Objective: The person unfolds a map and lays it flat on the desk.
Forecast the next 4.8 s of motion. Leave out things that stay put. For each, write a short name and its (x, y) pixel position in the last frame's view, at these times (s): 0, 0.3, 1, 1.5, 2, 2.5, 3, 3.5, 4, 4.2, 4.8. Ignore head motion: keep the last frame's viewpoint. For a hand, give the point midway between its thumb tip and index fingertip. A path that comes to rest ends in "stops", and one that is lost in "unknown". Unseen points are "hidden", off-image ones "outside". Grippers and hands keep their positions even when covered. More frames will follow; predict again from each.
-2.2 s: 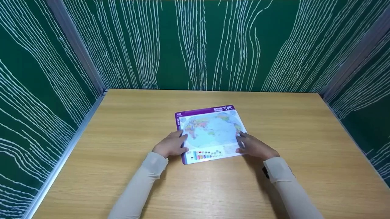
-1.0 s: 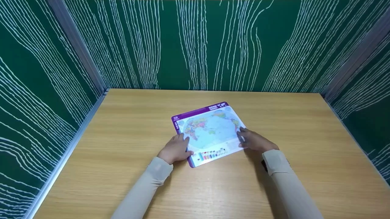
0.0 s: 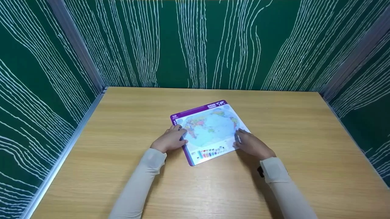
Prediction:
left hand: (195, 134) (193, 128) (191, 126) (191, 128) (192, 129) (192, 131) (192, 134) (193, 136) (193, 137) (192, 135) (191, 127)
right hand: (242, 136) (237, 139) (232, 144) (231, 145) (232, 144) (234, 142) (236, 137) (237, 135) (239, 137) (239, 135) (234, 135)

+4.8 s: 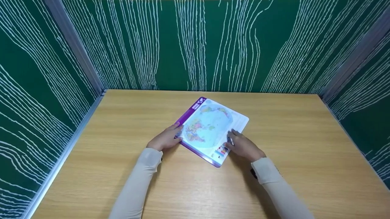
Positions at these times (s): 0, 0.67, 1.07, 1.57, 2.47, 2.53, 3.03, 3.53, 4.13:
left hand: (191, 130) (193, 129) (193, 131) (194, 133) (194, 138) (195, 138) (196, 140) (198, 142) (196, 138)
right hand: (234, 137) (222, 146) (223, 150) (225, 149) (228, 144) (228, 144) (232, 141) stops

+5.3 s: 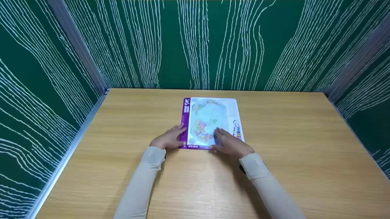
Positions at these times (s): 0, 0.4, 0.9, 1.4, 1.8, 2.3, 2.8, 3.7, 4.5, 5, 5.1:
purple-edged folding world map: (211, 123) (211, 123) (212, 123) (211, 123) (211, 123) (211, 123) (212, 123) (214, 122) (216, 121) (219, 120) (220, 120)
right hand: (219, 137) (209, 137) (200, 135) stops

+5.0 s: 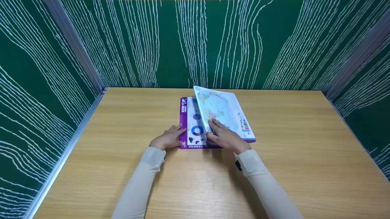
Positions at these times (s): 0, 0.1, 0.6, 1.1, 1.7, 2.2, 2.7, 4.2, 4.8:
purple-edged folding world map: (218, 119) (218, 119) (221, 117) (223, 116) (227, 115) (231, 115) (236, 115) (239, 116) (233, 117)
right hand: (214, 124) (216, 123) (227, 121) (237, 119) (249, 120) (259, 124) (266, 128) (277, 134) (274, 137)

